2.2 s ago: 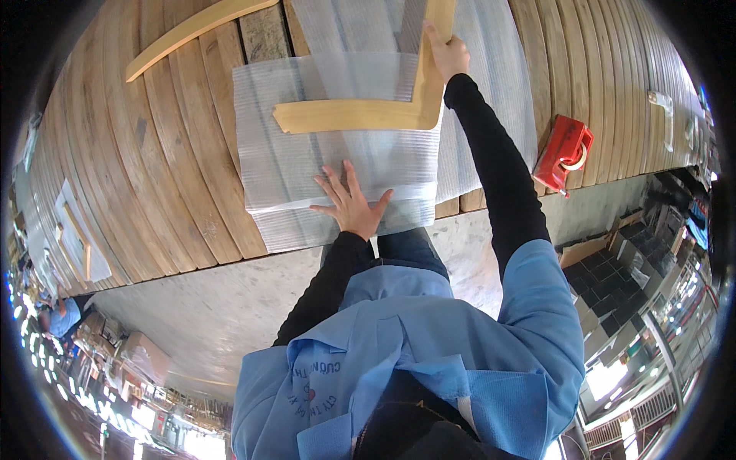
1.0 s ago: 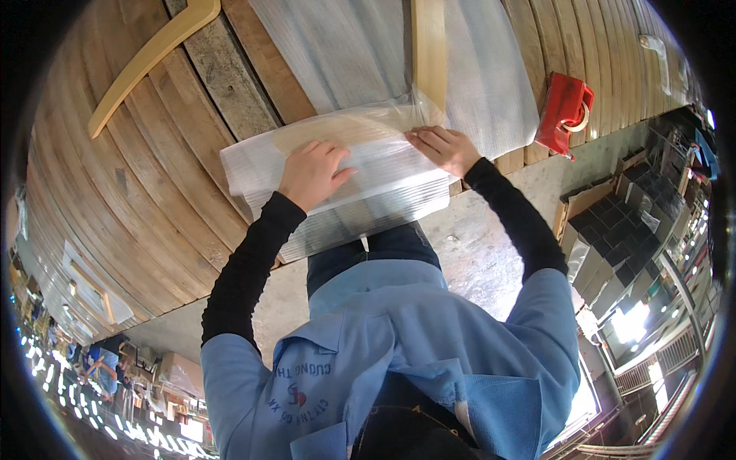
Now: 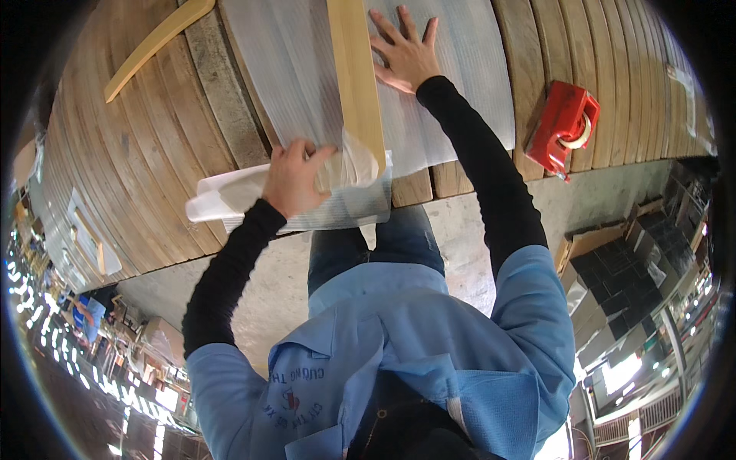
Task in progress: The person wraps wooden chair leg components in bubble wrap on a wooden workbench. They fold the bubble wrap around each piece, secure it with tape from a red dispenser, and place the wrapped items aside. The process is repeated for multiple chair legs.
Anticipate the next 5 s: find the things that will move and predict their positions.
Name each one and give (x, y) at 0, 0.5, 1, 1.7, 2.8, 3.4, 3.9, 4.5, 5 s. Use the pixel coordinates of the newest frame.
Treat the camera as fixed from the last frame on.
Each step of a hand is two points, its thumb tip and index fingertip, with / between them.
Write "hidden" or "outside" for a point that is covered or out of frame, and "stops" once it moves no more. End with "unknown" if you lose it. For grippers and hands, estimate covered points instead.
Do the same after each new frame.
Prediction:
L-shaped wooden chair leg: (363, 132) (350, 117) (340, 114) (330, 82) (317, 116) stops
L-shaped wooden chair leg with bracket: (182, 18) (182, 18) (182, 18) (182, 18) (182, 18) (182, 18) (182, 18) (134, 40) (272, 112)
short white wrap sheet: (299, 193) (294, 194) (282, 196) (291, 209) (263, 198) (263, 198) (263, 198) (253, 202) (258, 195)
long white wrap sheet: (397, 80) (377, 74) (353, 80) (335, 100) (360, 100) (322, 57) (301, 124) stops
left hand: (327, 189)/(334, 150) (321, 177)/(325, 140) (307, 176)/(307, 138) (305, 173)/(305, 139) (303, 169)/(297, 127) (318, 173)/(321, 164) (323, 198)/(324, 165) (330, 200)/(330, 164) (336, 194)/(339, 158)
right hand: (368, 61)/(368, 30) (393, 66)/(402, 36) (313, 171)/(300, 155) (285, 154)/(265, 146) (378, 153)/(340, 138) (311, 50)/(320, 25) outside (161, 28)/(158, 3) outside

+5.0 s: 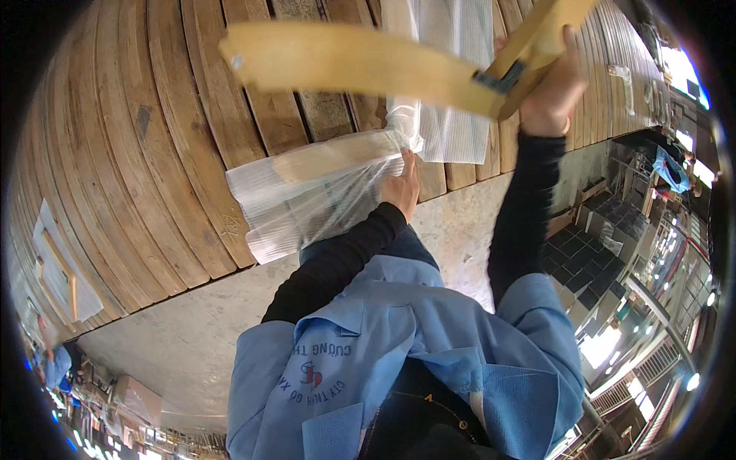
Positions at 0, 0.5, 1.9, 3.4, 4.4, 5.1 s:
L-shaped wooden chair leg: (401, 118) hidden hidden (403, 88) (390, 106) (374, 117)
L-shaped wooden chair leg with bracket: (483, 86) (396, 140) (392, 134) (420, 81) (408, 82) (398, 70)
short white wrap sheet: (316, 190) (326, 203) (333, 200) (329, 211) (421, 166) (432, 166)
long white wrap sheet: (451, 109) (451, 109) (451, 109) (471, 112) (471, 107) (436, 100)
left hand: (397, 185)/(404, 151) (402, 189)/(390, 159) (338, 245)/(350, 231) (376, 169)/(333, 147) (388, 199)/(367, 187) (396, 229)/(398, 224)
right hand: (557, 24)/(516, 17) (385, 75)/(402, 87) (419, 207)/(410, 210) (334, 114)/(326, 145) (386, 188)/(380, 145) (374, 191)/(376, 152)

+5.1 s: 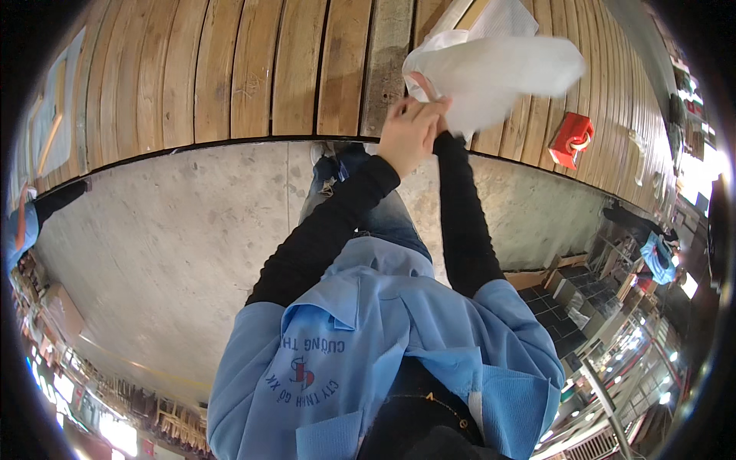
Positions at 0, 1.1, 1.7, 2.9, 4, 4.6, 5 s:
L-shaped wooden chair leg: (446, 25) (446, 45) (431, 73) hidden hidden hidden hidden
L-shaped wooden chair leg with bracket: (469, 18) (452, 41) (446, 91) (485, 50) (508, 57) (549, 52) (508, 40)
short white wrap sheet: (483, 78) (487, 103) (443, 100) (437, 45) (513, 7) outside outside
long white wrap sheet: (504, 21) (498, 38) (495, 73) (508, 48) (508, 80) (529, 88) (490, 63)
left hand: (431, 121)/(436, 116) (411, 85)/(404, 80) (404, 97)/(400, 82) (465, 83)/(469, 57) (503, 70)/(501, 41) (549, 48)/(523, 7) outside
right hand: (415, 97)/(429, 66) (438, 102)/(443, 79) (438, 95)/(459, 67) (572, 147)/(563, 148) (501, 88)/(503, 87) (525, 80)/(561, 53) (490, 96)/(499, 120)

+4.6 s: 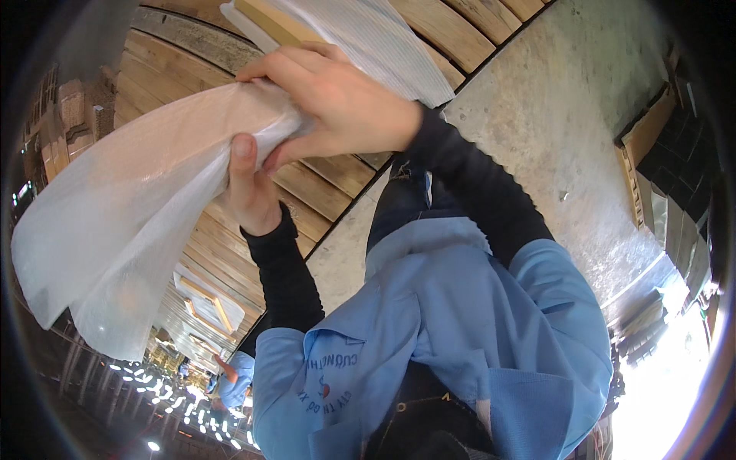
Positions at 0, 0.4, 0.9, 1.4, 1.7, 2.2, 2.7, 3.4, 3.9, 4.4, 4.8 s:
L-shaped wooden chair leg with bracket: (276, 40) (272, 89) (300, 107) (291, 104) (290, 101) (299, 102) (297, 111) (275, 110) (299, 90) (263, 74) (281, 76)
short white wrap sheet: (138, 195) (180, 186) (275, 165) (264, 167) (262, 167) (262, 165) (260, 174) (227, 203) (246, 194) (234, 187) (240, 184)
long white wrap sheet: (362, 40) (329, 49) (331, 55) (332, 65) (338, 79) (331, 73) (332, 67) (245, 109) (258, 61) (204, 59) (228, 46)
left hand: (232, 137)/(205, 114) (158, 223)/(162, 191) (244, 197)/(253, 173) (235, 199)/(241, 172) (233, 197)/(240, 164) (234, 186)/(249, 168) (238, 196)/(249, 180) (189, 209)/(173, 203) (258, 76)/(259, 70) (284, 53)/(251, 60) (250, 60)/(258, 63)
right hand: (286, 164)/(248, 74) (383, 62)/(430, 50) (435, 70)/(449, 62) (325, 134)/(321, 122) (307, 162)/(300, 151) (356, 99)/(370, 88) (398, 55)/(406, 43) (248, 189)/(233, 178) (279, 197)/(281, 194) (152, 48)/(152, 37) (249, 49)/(280, 38)

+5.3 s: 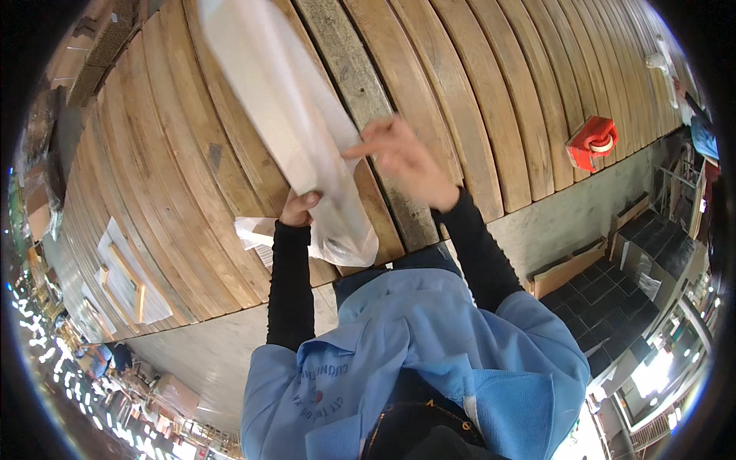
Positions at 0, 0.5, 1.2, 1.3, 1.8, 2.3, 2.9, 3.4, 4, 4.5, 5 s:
L-shaped wooden chair leg with bracket: (322, 184) (289, 228) (311, 179) (314, 183) (314, 183) (309, 172) (335, 174) (345, 169) (404, 298) (364, 332) (344, 313)
short white wrap sheet: (262, 233) (246, 262) (326, 259) (303, 284) (325, 234) (316, 228) (331, 232) (342, 233) (409, 246) (381, 240) (356, 231)
long white wrap sheet: (282, 103) (225, 145) (258, 150) (238, 170) (238, 202) (213, 189) (225, 165) (230, 146) (319, 348) (258, 342) (267, 315)
red tape dispenser: (592, 143) (592, 143) (592, 143) (592, 143) (599, 142) (543, 152) stops
left hand: (312, 194)/(324, 163) (271, 226)/(285, 182) (343, 215)/(290, 174) (359, 193)/(275, 181) (319, 188)/(273, 182) (303, 185)/(268, 169) (331, 173)/(292, 155) (346, 170)/(305, 142) (281, 385)/(263, 367) (239, 355)/(248, 360) (190, 331)/(172, 307)
right hand: (367, 168)/(361, 116) (314, 214)/(288, 184) (327, 217)/(347, 174) (317, 223)/(340, 177) (572, 136)/(597, 168) (538, 157)/(536, 167) (486, 182)/(480, 180) (338, 203)/(340, 203) (449, 245)/(371, 172) (352, 295)/(320, 282) (352, 280)/(344, 267)

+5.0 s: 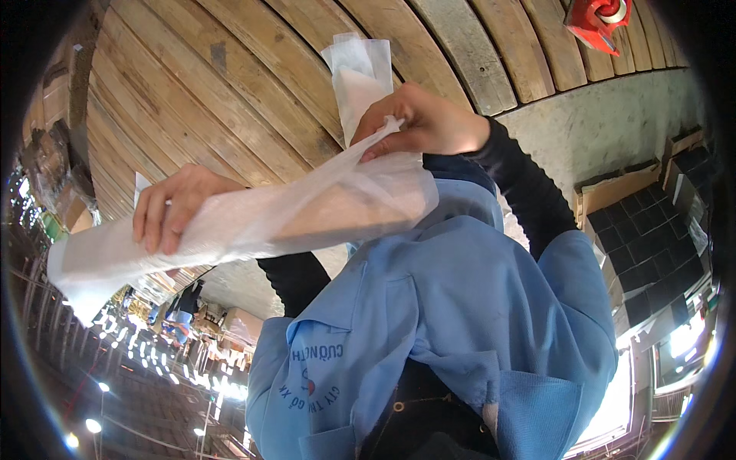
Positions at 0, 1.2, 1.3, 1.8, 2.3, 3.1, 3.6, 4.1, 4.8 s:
L-shaped wooden chair leg with bracket: (362, 207) (325, 155) (328, 151) (334, 170) (337, 172) (354, 177) (347, 167) (328, 42) outside
short white wrap sheet: (363, 92) (418, 108) (415, 108) (402, 126) (406, 122) (438, 105) (441, 92) (405, 62) (416, 16)
long white wrap sheet: (247, 224) (274, 139) (255, 134) (250, 142) (247, 139) (256, 136) (249, 132) (302, 49) (254, 43)
left hand: (162, 265)/(137, 242) (272, 176)/(221, 159) (300, 174)/(271, 135) (316, 189)/(326, 153) (317, 191)/(330, 155) (325, 196)/(348, 172) (329, 186)/(328, 148) (324, 81)/outside (251, 190)/(234, 180)
right hand: (368, 159)/(356, 144) (332, 183)/(310, 132) (335, 185)/(318, 137) (584, 62)/(598, 58) (623, 42)/(625, 34) (359, 169)/(393, 195) (353, 186)/(349, 149) (521, 49)/(559, 45) (588, 61)/(596, 61)

